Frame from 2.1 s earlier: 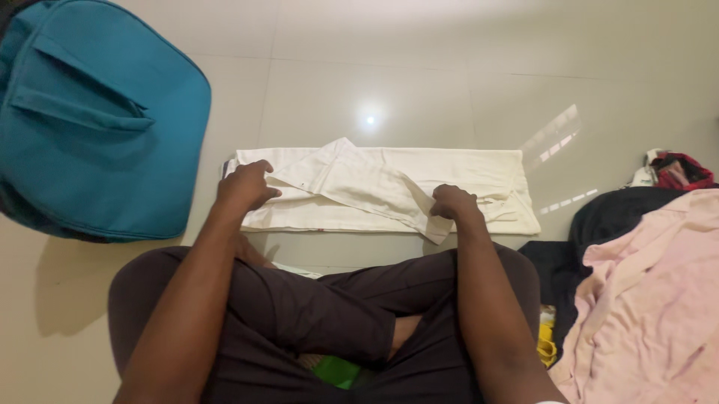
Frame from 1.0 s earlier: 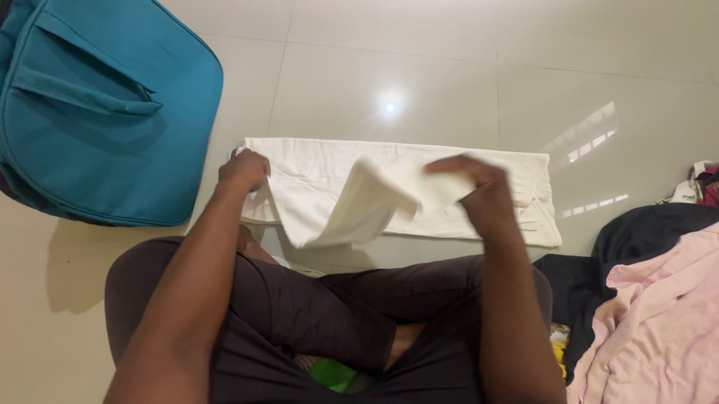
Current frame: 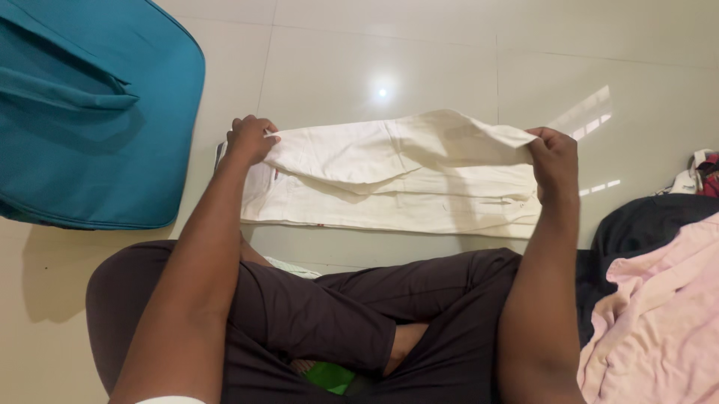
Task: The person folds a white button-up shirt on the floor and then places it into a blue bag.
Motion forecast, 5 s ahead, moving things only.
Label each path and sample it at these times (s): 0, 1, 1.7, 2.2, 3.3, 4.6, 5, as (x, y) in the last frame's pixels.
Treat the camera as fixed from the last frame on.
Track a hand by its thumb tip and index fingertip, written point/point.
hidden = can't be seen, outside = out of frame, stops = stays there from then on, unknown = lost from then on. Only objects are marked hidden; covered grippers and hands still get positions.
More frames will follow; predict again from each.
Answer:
white button-up shirt: (388, 180) (382, 182) (375, 183) (388, 181) (373, 183) stops
left hand: (276, 140)/(272, 134) (248, 150)/(247, 146) (244, 147)/(242, 145) (249, 144)/(249, 142) (263, 159)/(260, 160) (335, 199)/(303, 192) (344, 204)/(317, 190)
right hand: (527, 138)/(518, 137) (529, 143)/(521, 142) (526, 160)/(532, 152) (353, 215)/(345, 193) (501, 158)/(530, 157) (515, 169)/(524, 159) (516, 166)/(526, 156)

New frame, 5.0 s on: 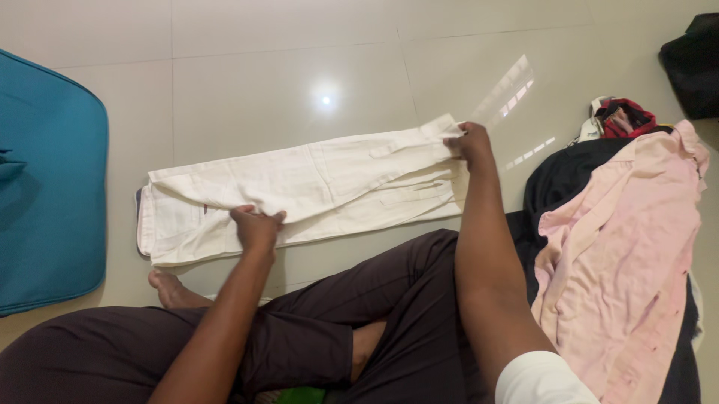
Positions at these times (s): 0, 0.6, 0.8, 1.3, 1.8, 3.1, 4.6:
white button-up shirt: (309, 192) (309, 188) (306, 191) (318, 179) (322, 175) (319, 173) (317, 171)
left hand: (285, 216)/(255, 208) (279, 212)/(255, 206) (265, 216)/(242, 207) (250, 175)/(218, 155) (169, 161)/(174, 152) (160, 163)/(154, 154) (148, 150)/(144, 148)
right hand: (444, 142)/(451, 131) (444, 138)/(452, 136) (442, 131)/(448, 121) (356, 144)/(378, 113) (379, 121)/(381, 115) (447, 114)/(455, 115) (444, 117)/(459, 112)

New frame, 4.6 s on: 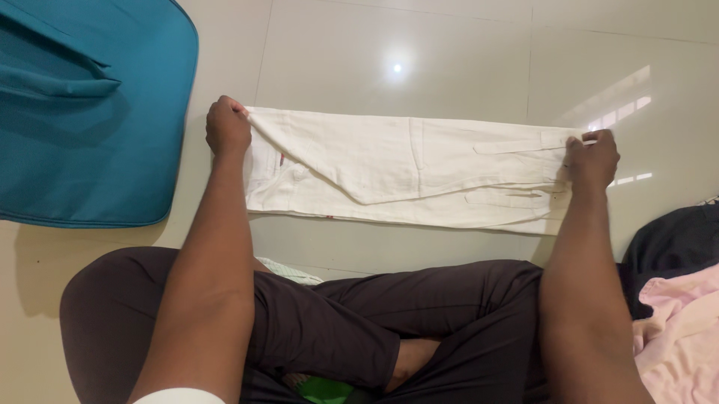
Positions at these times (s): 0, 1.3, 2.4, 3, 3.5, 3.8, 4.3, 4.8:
left hand: (242, 112)/(237, 110) (361, 155)/(343, 123) (361, 157)/(343, 123) (361, 154)/(345, 119) (359, 152)/(343, 120) (389, 138)/(355, 109) (483, 164)/(467, 129) (318, 133)/(285, 116)
right hand: (569, 138)/(590, 135) (411, 145)/(425, 115) (486, 157)/(498, 125) (530, 157)/(549, 129) (509, 164)/(530, 130) (503, 172)/(528, 131) stops

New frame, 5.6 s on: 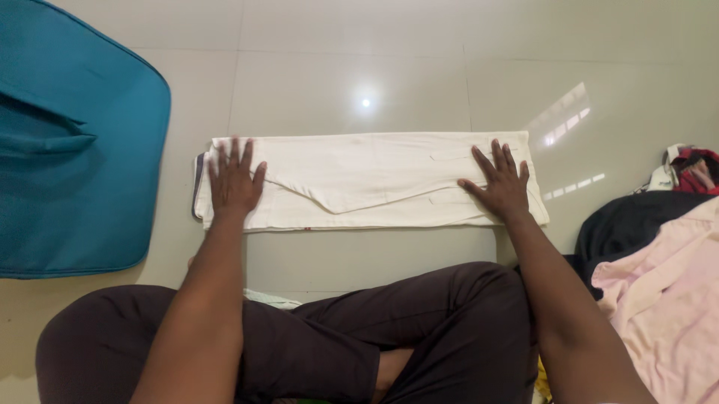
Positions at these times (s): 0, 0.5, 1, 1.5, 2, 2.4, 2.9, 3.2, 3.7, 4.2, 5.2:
left hand: (265, 163)/(250, 139) (282, 178)/(263, 151) (335, 168)/(317, 136) (347, 178)/(331, 143) (347, 175)/(331, 141) (346, 175)/(330, 141) (344, 175)/(328, 143) (381, 177)/(357, 140) (476, 185)/(458, 153) (289, 178)/(262, 155) (272, 145)/(247, 123)
right hand: (459, 183)/(476, 147) (459, 183)/(475, 147) (456, 176)/(471, 142) (391, 181)/(395, 145) (508, 131)/(533, 116) (491, 166)/(506, 139) (474, 182)/(500, 142) (473, 181)/(500, 143) (474, 183)/(499, 144) (477, 182)/(502, 145) (471, 188)/(494, 152)

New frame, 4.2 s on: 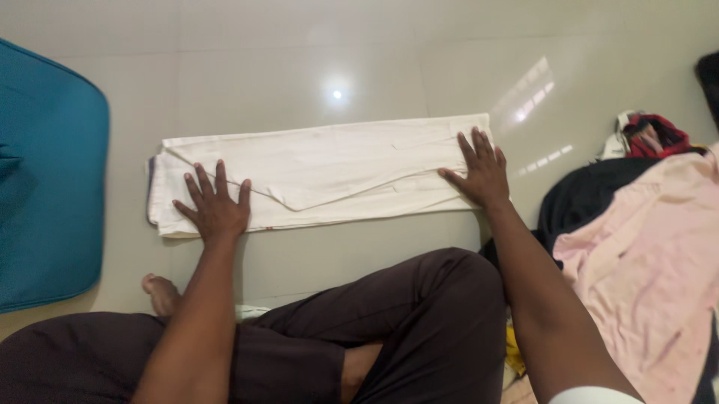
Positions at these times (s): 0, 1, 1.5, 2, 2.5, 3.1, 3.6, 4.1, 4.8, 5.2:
white button-up shirt: (328, 175) (328, 175) (310, 179) (314, 177) (325, 179) (317, 181) (321, 179) (325, 175) (325, 176) (334, 175)
left hand: (248, 185)/(218, 164) (227, 152)/(198, 131) (131, 159)/(128, 152) (157, 155)/(151, 139) (150, 149)/(143, 138) (148, 147)/(144, 138) (149, 143)/(148, 146) (132, 137)/(140, 132) (152, 138)/(149, 129) (183, 148)/(179, 141)
right hand: (440, 171)/(462, 132) (435, 178)/(454, 140) (432, 178)/(450, 141) (492, 117)/(487, 121) (468, 140)/(470, 130) (461, 136)/(465, 134) (468, 133)/(472, 130) (477, 132)/(482, 126) (474, 132)/(479, 130) (372, 143)/(371, 122)

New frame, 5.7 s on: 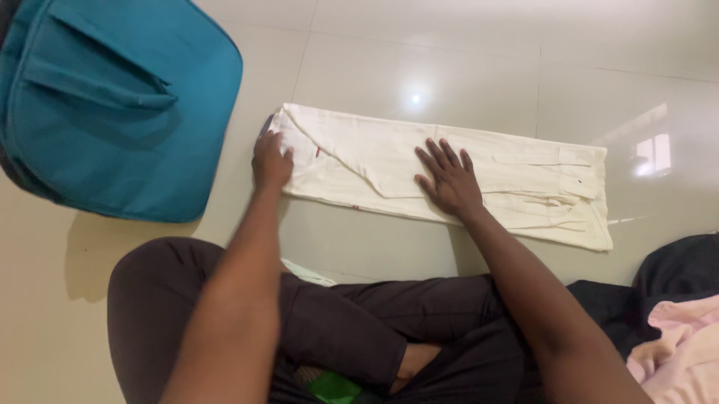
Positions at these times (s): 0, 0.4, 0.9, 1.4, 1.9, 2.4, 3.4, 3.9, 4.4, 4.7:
white button-up shirt: (433, 175) (446, 190) (445, 186) (442, 183) (433, 181) stops
left hand: (288, 147)/(277, 134) (284, 205)/(285, 191) (285, 190)/(291, 182) (300, 199)/(294, 187) (300, 164)/(299, 161) (334, 172)/(315, 144) (370, 181)/(357, 147) (364, 179)/(353, 145) (359, 183)/(346, 150) (365, 184)/(350, 148)
right hand: (418, 178)/(419, 149) (438, 192)/(441, 164) (431, 224)/(433, 188) (431, 223)/(431, 189) (419, 193)/(423, 176) (397, 196)/(403, 164) (528, 160)/(551, 139) (517, 160)/(541, 139) (499, 184)/(523, 159) (510, 177)/(527, 159)

